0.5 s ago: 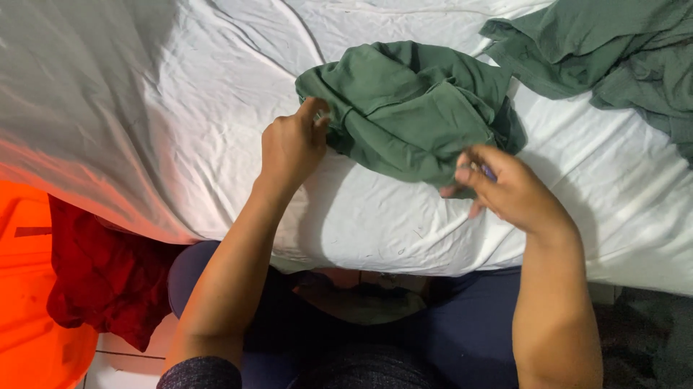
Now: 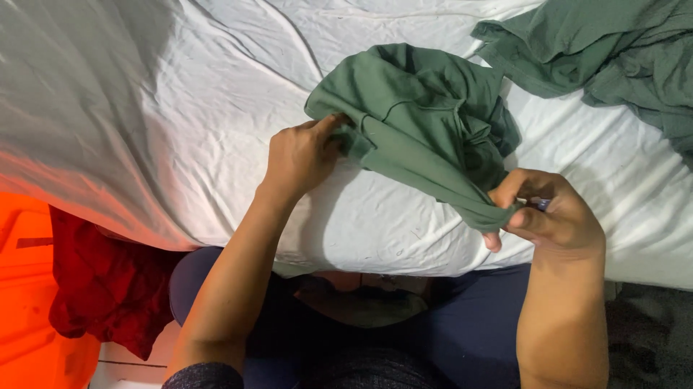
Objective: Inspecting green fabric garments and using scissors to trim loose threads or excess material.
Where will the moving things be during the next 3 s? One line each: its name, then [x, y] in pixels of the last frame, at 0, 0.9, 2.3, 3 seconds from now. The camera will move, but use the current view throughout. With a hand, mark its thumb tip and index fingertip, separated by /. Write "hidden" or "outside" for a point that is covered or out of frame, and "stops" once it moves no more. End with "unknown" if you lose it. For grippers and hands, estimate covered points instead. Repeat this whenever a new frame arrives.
green fabric garment: [417, 128] [434, 98] [404, 102] [407, 105]
small purple thread scissors: [538, 203] [581, 138] [515, 169] [403, 165]
left hand: [326, 144]/[343, 118] [265, 44]/[264, 48] [315, 141]/[298, 110] [362, 159]/[317, 117]
right hand: [516, 220]/[504, 215] [552, 113]/[550, 109] [515, 171]/[494, 163] [381, 159]/[389, 150]

